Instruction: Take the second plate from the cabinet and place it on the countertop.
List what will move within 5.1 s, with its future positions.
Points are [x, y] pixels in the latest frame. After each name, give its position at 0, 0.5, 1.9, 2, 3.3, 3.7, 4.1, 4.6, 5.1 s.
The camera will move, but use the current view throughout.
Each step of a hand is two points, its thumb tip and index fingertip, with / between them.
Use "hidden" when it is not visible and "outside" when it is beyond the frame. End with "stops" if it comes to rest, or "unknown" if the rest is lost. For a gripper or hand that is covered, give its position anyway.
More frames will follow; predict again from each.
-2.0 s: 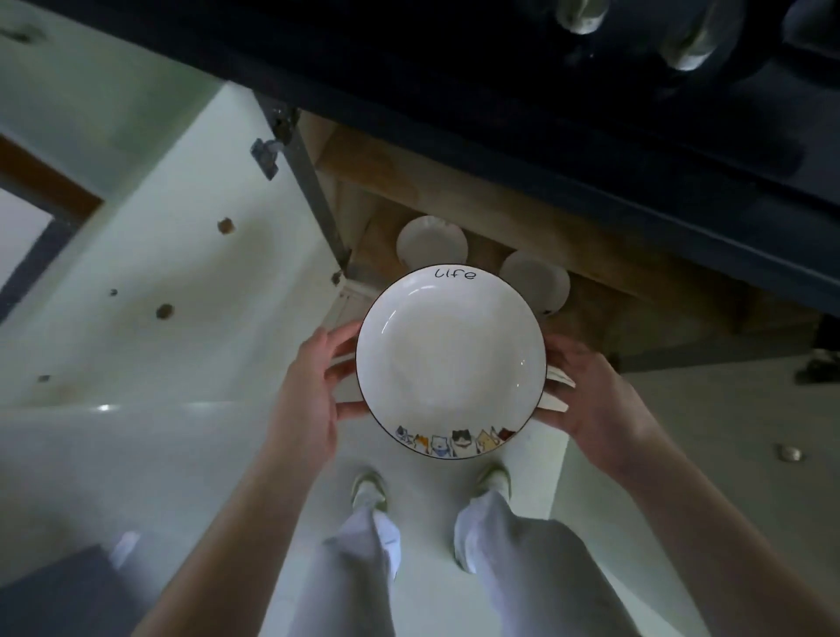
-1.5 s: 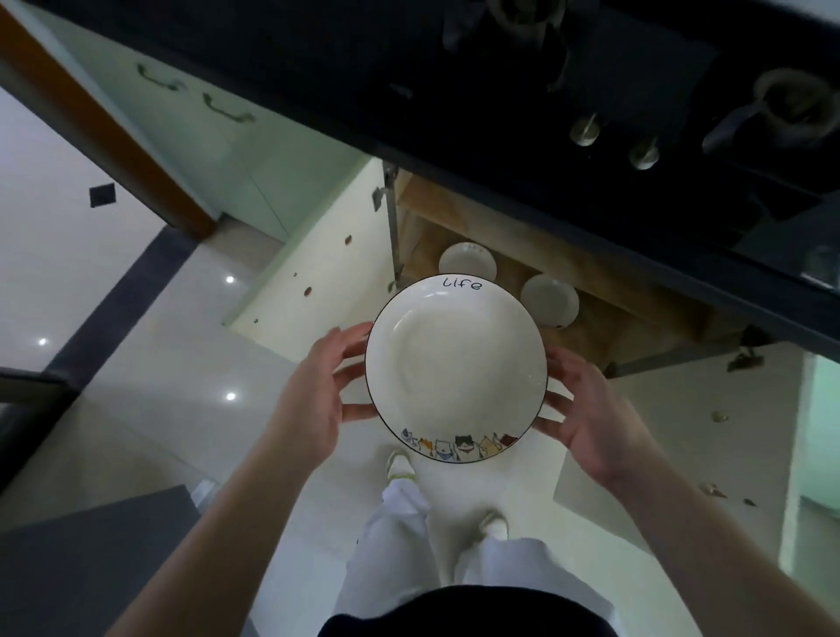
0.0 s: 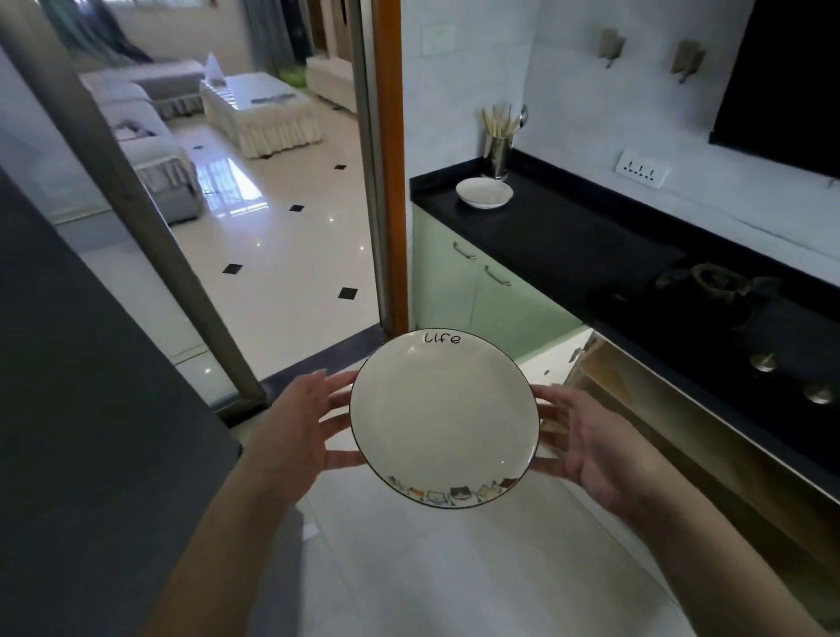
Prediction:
white plate with cartoon cats: [444, 418] [449, 344] [442, 218] [452, 212] [541, 231] [553, 236] [556, 242] stops
left hand: [327, 374]/[362, 375] [350, 293]/[386, 311] [404, 186]/[418, 198] [416, 186]/[428, 190] [528, 196]/[530, 199] [539, 201]/[540, 210] [543, 207]/[541, 218] stops
right hand: [544, 392]/[514, 393] [526, 314]/[503, 322] [500, 194]/[478, 208] [511, 192]/[490, 203] [585, 227]/[573, 246] [598, 229]/[586, 247] [603, 235]/[590, 251] stops

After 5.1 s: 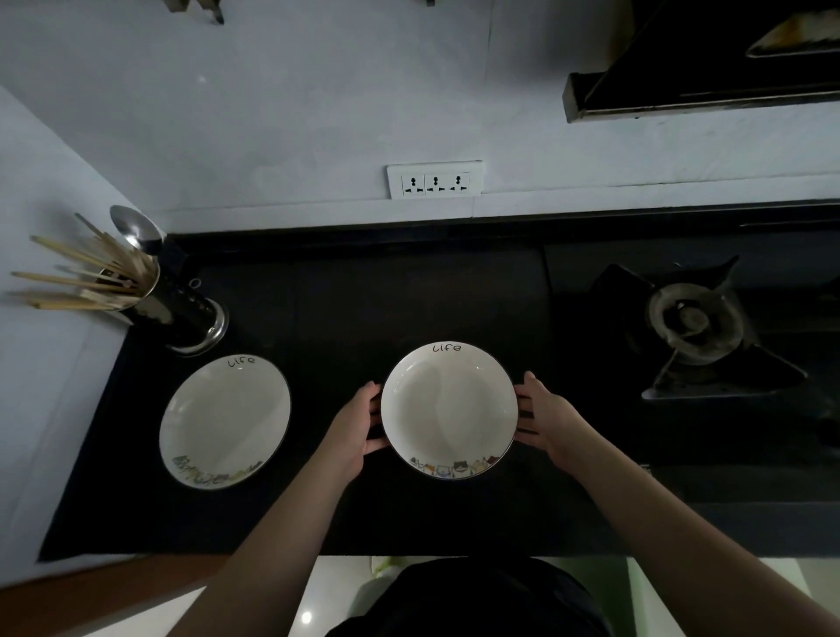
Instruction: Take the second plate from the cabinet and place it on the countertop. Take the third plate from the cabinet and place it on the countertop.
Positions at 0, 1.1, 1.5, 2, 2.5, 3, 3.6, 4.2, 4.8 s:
left hand: [377, 384]/[380, 387] [219, 520]/[227, 457] [273, 585]/[297, 499] outside outside outside unknown
right hand: [523, 375]/[511, 391] [341, 519]/[375, 465] outside/[442, 574] outside outside unknown

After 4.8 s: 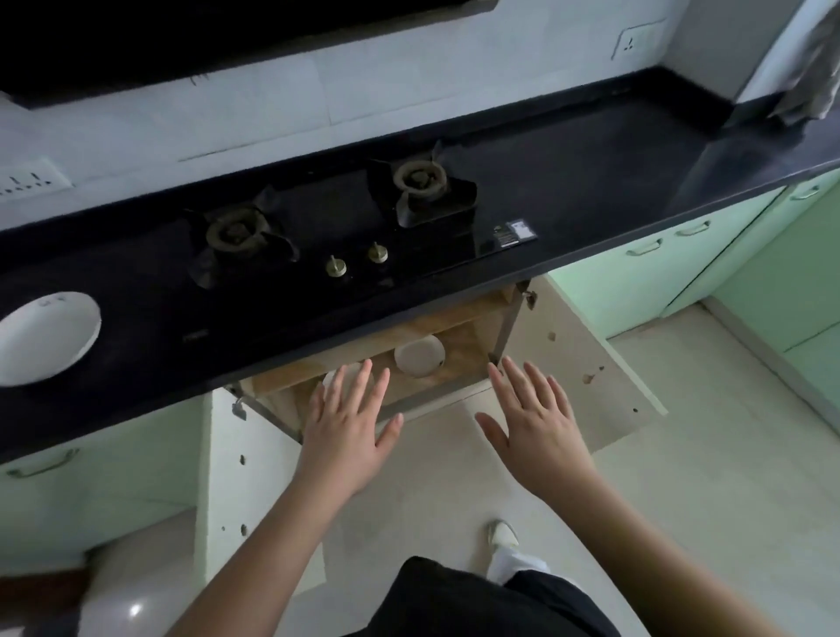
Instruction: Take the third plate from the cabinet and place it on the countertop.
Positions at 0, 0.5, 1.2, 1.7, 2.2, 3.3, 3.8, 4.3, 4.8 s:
white plate with cartoon cats: [344, 380] [344, 380] [344, 380] [344, 380] [344, 380] [344, 380] [344, 380] [350, 392] [357, 402]
left hand: [398, 413]/[381, 366] [376, 423]/[343, 396] [303, 432]/[283, 409] [330, 403]/[314, 395] [341, 409]/[327, 402] [343, 420]/[334, 406] [348, 420]/[343, 408] [326, 401]/[331, 397] [320, 405]/[336, 408]
right hand: [477, 410]/[492, 363] [445, 379]/[436, 338] [368, 401]/[366, 364] [369, 373]/[364, 351] [365, 386]/[358, 370] [373, 403]/[365, 391] [376, 402]/[371, 392] [372, 374]/[367, 378] [374, 375]/[371, 382]

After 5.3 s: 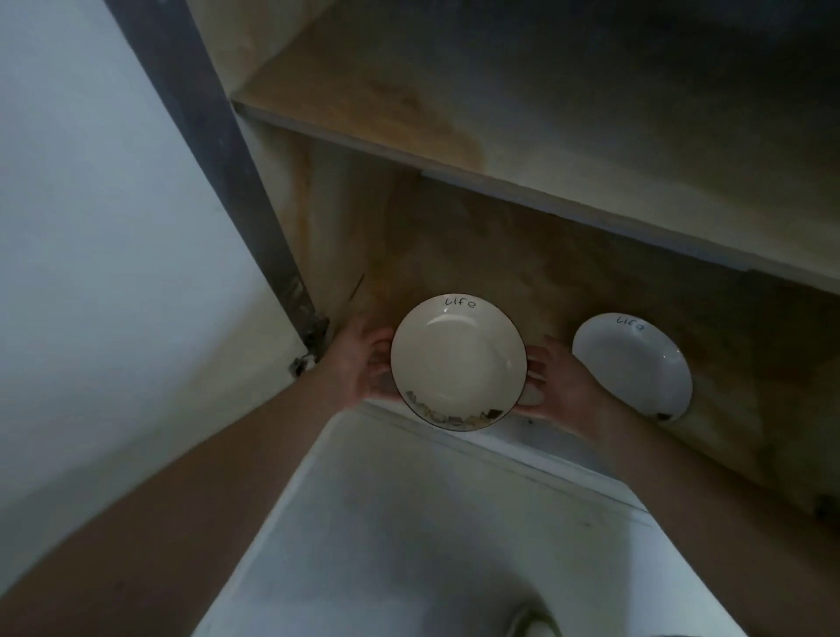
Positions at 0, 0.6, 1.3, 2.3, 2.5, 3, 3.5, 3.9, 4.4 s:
white plate with cartoon cats: [458, 363] [450, 575] hidden hidden hidden hidden hidden hidden hidden
left hand: [376, 316]/[405, 338] [141, 448]/[270, 477] unknown
right hand: [536, 340]/[509, 352] [705, 470]/[615, 494] unknown

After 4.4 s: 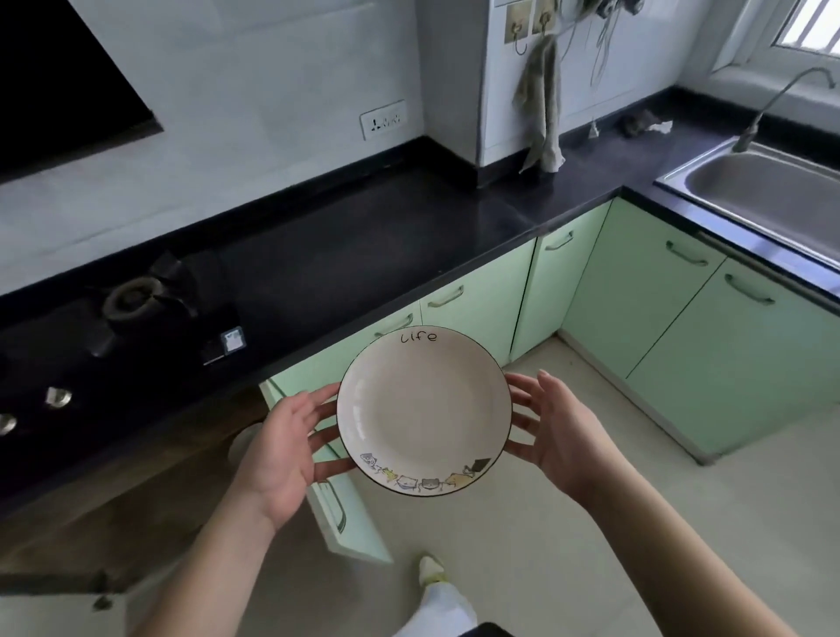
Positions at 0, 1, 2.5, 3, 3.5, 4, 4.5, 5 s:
white plate with cartoon cats: [424, 410] [365, 271] [292, 269] [292, 266] [291, 263] [289, 260] [277, 244] [267, 230]
left hand: [306, 394]/[344, 384] [280, 266]/[304, 262] [227, 266]/[244, 267] [231, 263]/[247, 265] [231, 259]/[243, 267] [238, 273]/[251, 278] [227, 259]/[244, 261] [222, 245]/[239, 247]
right hand: [535, 375]/[498, 378] [426, 223]/[403, 232] [326, 232]/[319, 246] [324, 229]/[319, 243] [321, 225]/[316, 241] [328, 238]/[324, 254] [317, 224]/[314, 240] [303, 206]/[306, 223]

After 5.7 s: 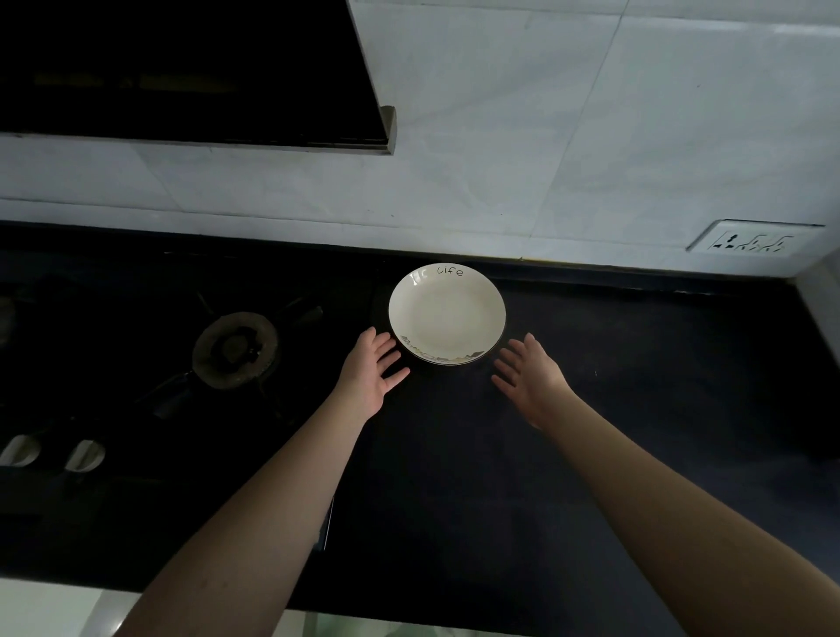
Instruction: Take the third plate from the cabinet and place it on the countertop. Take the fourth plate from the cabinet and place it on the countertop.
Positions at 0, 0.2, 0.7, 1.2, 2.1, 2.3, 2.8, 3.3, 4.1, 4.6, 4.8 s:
left hand: [377, 332]/[392, 336] [396, 359]/[394, 359] [405, 504]/[388, 455] outside unknown
right hand: [523, 337]/[509, 345] [518, 353]/[502, 358] [502, 500]/[500, 460] outside/[588, 611] unknown

